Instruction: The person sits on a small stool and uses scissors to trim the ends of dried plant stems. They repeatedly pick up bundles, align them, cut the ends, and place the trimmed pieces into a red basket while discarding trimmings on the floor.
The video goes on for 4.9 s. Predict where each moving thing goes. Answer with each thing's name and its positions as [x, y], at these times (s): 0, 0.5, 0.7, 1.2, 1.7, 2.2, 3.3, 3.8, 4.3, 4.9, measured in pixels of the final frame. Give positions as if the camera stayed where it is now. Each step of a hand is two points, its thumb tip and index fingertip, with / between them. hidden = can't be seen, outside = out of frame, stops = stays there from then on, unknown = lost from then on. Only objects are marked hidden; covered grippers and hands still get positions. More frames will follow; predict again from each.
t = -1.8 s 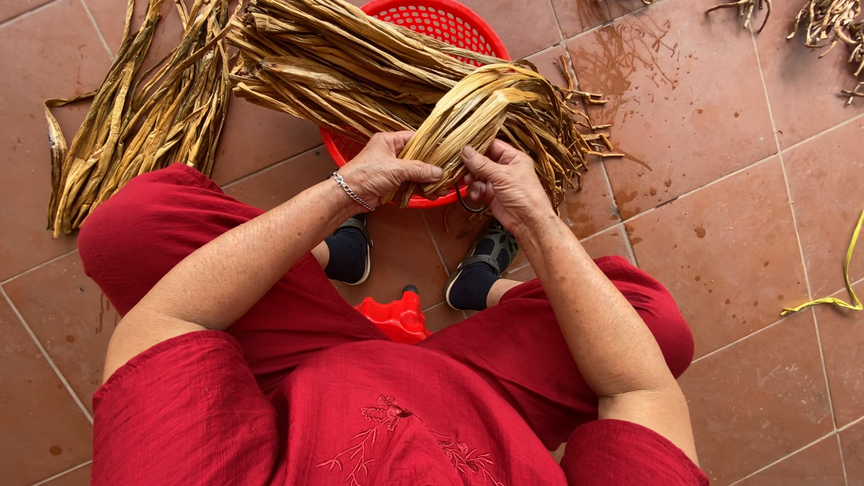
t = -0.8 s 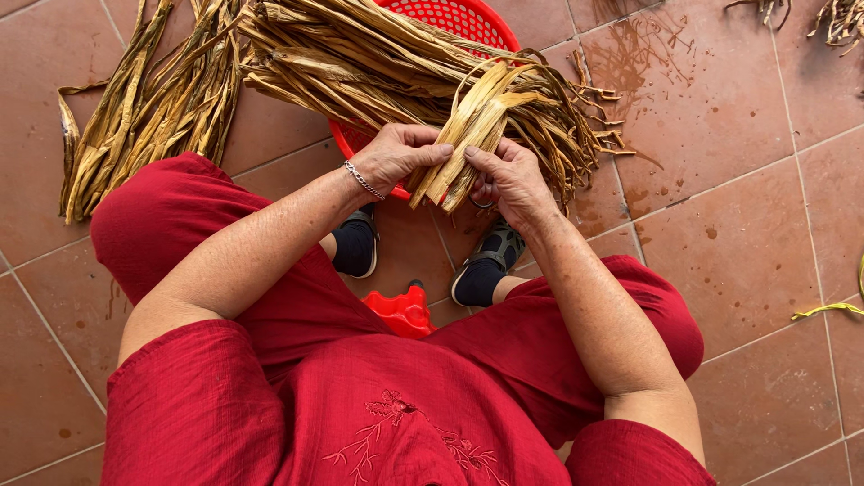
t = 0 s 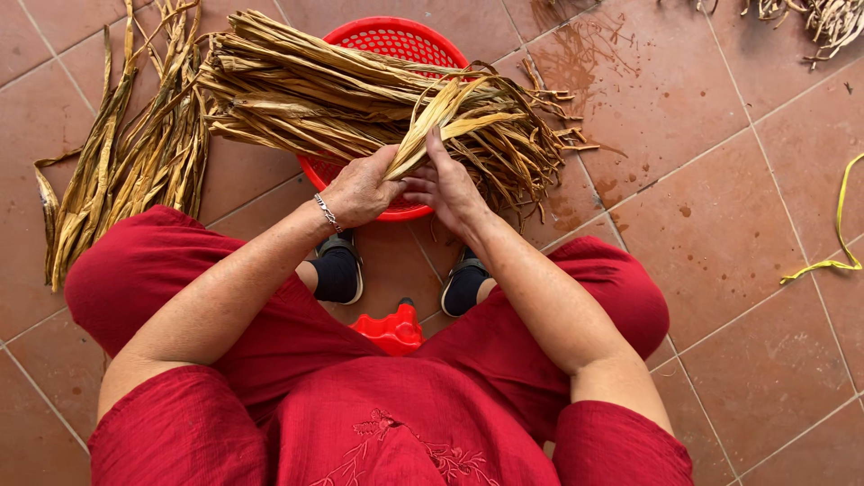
black metal scissors: [464, 181] [464, 181] [464, 181] [464, 181] [460, 169] [457, 160] [557, 167] [559, 166] [574, 178] [600, 167]
small bunch of dried stems: [439, 119] [445, 117] [446, 109] [429, 104] [443, 99] [361, 60] [411, 67] [477, 83] [488, 97] [476, 88]
left hand: [411, 187]/[411, 151] [370, 162]/[373, 138] [308, 153]/[312, 124] [264, 138]/[261, 64] [426, 140]/[445, 77] [382, 47]/[396, 40] [448, 63]/[458, 39] [495, 102]/[504, 70] [509, 112]/[518, 88] [492, 107]/[506, 93]
right hand: [434, 133]/[407, 149] [511, 70]/[500, 76] [549, 68]/[537, 70] [502, 76]/[488, 76] [439, 104]/[438, 88] [468, 182]/[480, 162] [574, 135]/[517, 127] [572, 135]/[521, 138] [597, 154]/[538, 155] [608, 146]/[563, 138]

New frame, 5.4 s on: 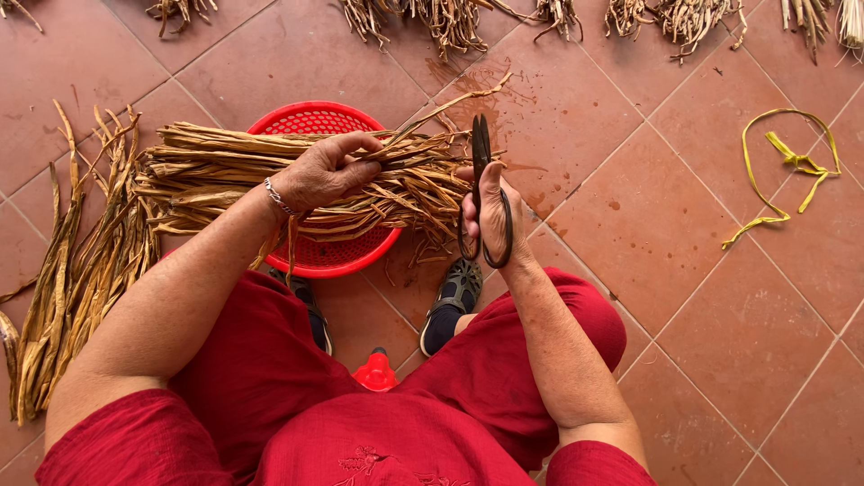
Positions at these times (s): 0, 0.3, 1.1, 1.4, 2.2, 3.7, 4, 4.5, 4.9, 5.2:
black metal scissors: [483, 189] [482, 185] [452, 203] [426, 202] [453, 186] [472, 204] [453, 208] [463, 209] [460, 206] [469, 202]
small bunch of dried stems: [358, 159] [352, 166] [338, 158] [339, 159] [337, 159] [308, 149] [304, 154] [299, 158] [307, 163] [309, 164]
left hand: [375, 170]/[385, 157] [375, 179]/[384, 172] [355, 143]/[358, 142] [358, 147]/[363, 149] [360, 152]/[367, 152] [335, 142]/[345, 132] [328, 148]/[336, 142] [321, 153]/[332, 143] [335, 174]/[345, 166] [337, 175]/[346, 167]
right hand: [495, 167]/[459, 177] [495, 161]/[457, 171] [433, 196]/[435, 181] [401, 203]/[423, 170] [449, 172]/[433, 181] [490, 184]/[446, 195] [464, 186]/[427, 200] [473, 190]/[436, 200] [473, 182]/[433, 198] [483, 180]/[443, 202]

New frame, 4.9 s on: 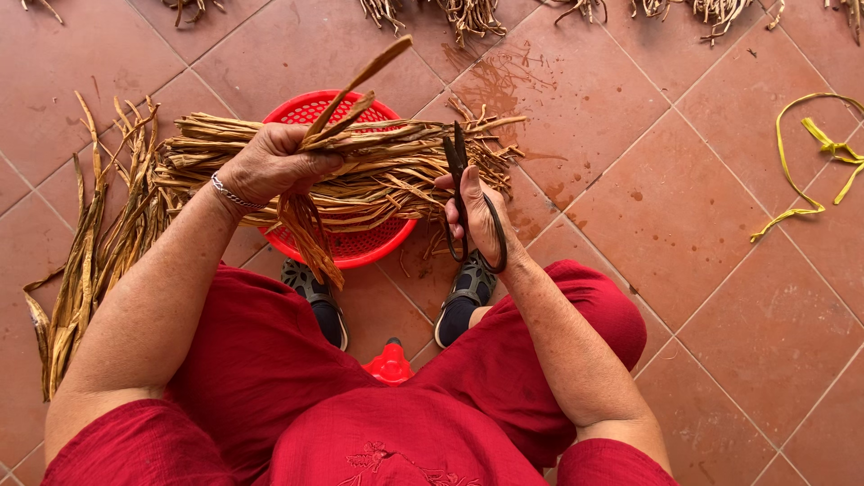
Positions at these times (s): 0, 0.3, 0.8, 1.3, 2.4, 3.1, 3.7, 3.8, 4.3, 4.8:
black metal scissors: [464, 193] [474, 188] [482, 188] [494, 178] [516, 144] [505, 167] [469, 175] [465, 173] [454, 133] [466, 134]
small bunch of dried stems: [305, 151] [308, 152] [296, 143] [266, 143] hidden hidden hidden hidden hidden hidden
left hand: [334, 162]/[345, 154] [336, 163]/[346, 155] [318, 151]/[331, 136] [295, 134]/[303, 122] unknown
right hand: [477, 168]/[437, 185] [487, 165]/[448, 190] [494, 162]/[458, 174] [518, 148]/[471, 170] [530, 109]/[505, 141] [510, 133]/[499, 164] [474, 138]/[460, 164] [471, 135]/[454, 160] [453, 108]/[445, 129] [469, 104]/[446, 130]

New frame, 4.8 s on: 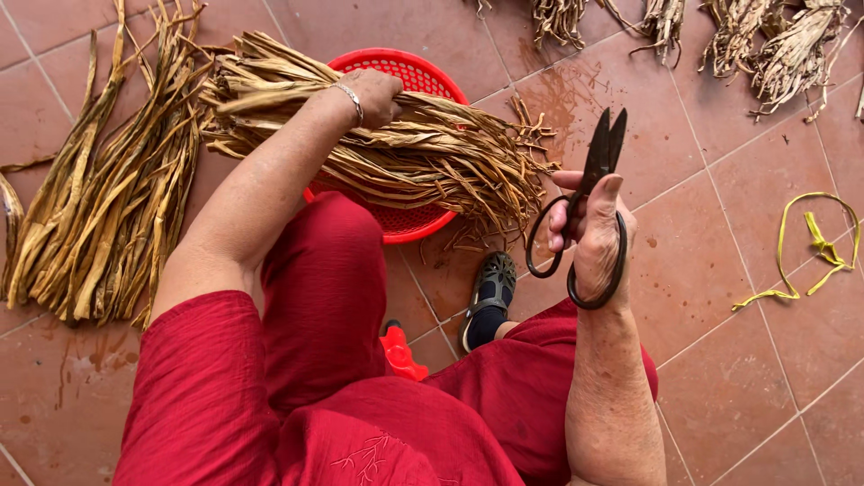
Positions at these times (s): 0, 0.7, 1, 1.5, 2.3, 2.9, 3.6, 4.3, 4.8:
black metal scissors: [590, 200] [517, 204] [519, 203] [520, 204] [539, 200] [549, 198] [561, 199] [544, 194] [528, 205]
small bunch of dried stems: [344, 92] [466, 134] [473, 143] [470, 137] [466, 135] [482, 157] [487, 167] [481, 168] [475, 155]
left hand: [401, 109]/[397, 100] [484, 81]/[478, 84] [485, 92]/[480, 85] [482, 99]/[467, 80] [491, 107]/[476, 65] [510, 176]/[498, 85] [506, 167]/[512, 119] [499, 149]/[497, 96] [499, 107]/[505, 87]
right hand: [618, 181]/[560, 181] [483, 205]/[494, 193] [477, 217]/[498, 194] [489, 222]/[506, 200] [497, 218]/[516, 190] [504, 212]/[523, 186] [524, 204]/[538, 183] [503, 212]/[522, 189] [495, 218]/[507, 202]

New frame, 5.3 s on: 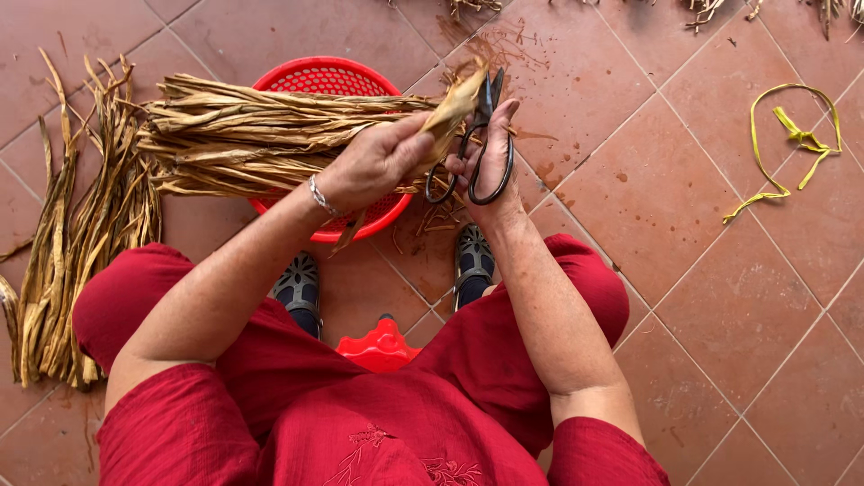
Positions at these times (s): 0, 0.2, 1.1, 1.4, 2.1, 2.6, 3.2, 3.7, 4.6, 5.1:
black metal scissors: [477, 135] [490, 118] [465, 144] [434, 160] [468, 161] [464, 171] [494, 167] [480, 175] [503, 171] [522, 165]
small bunch of dried stems: [439, 124] [444, 142] [426, 95] [408, 71] [380, 72] [406, 88] [410, 100] [417, 100] [441, 116] [435, 110]
left hand: [426, 139]/[442, 118] [434, 178]/[441, 123] [416, 100]/[447, 110] [405, 81]/[430, 79] [401, 86]/[401, 67] [425, 101]/[414, 81] [433, 104]/[432, 103] [436, 109]/[443, 106] [450, 131]/[451, 130] [442, 120]/[454, 115]
right hand: [518, 102]/[461, 113] [503, 86]/[465, 103] [433, 159]/[443, 130] [417, 175]/[432, 139] [447, 165]/[449, 135] [452, 161]/[448, 156] [489, 153]/[472, 149] [472, 159]/[458, 163] [493, 157]/[485, 153] [534, 150]/[495, 146]

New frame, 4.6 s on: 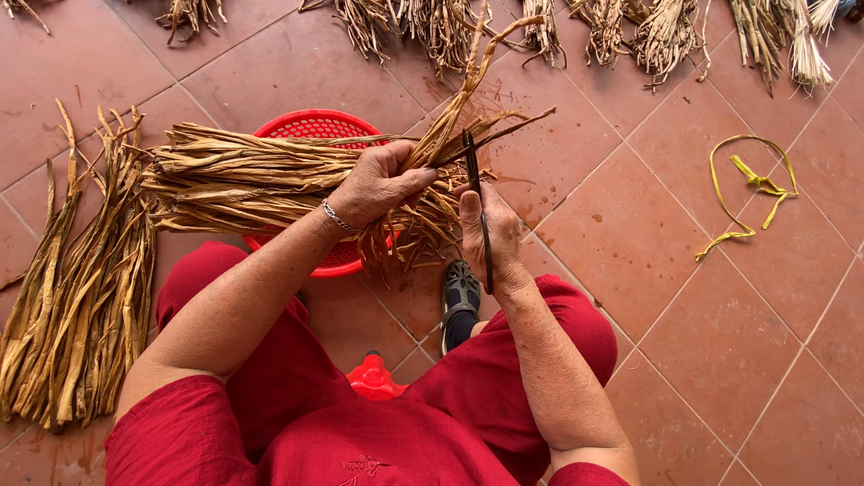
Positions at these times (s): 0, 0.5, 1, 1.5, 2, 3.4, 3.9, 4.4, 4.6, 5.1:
black metal scissors: [478, 205] [495, 199] [491, 201] [504, 195] [519, 195] [507, 167] [529, 167] [539, 191] [550, 200] [538, 207]
small bunch of dried stems: [421, 159] [415, 154] [415, 158] [414, 160] [427, 164] [239, 203] [162, 298] [124, 344] hidden hidden
left hand: [429, 172]/[430, 171] [422, 162]/[432, 158] [423, 173]/[432, 158] [421, 166]/[439, 157] [422, 173]/[432, 156] [193, 125]/[192, 150] unknown
right hand: [468, 192]/[462, 190] [503, 185]/[470, 184] [496, 188]/[469, 194] [503, 181]/[483, 177] [512, 179]/[497, 167] [523, 150]/[489, 163] [542, 141]/[516, 163] [533, 152]/[526, 180] [545, 164]/[536, 187] [530, 180]/[531, 200]

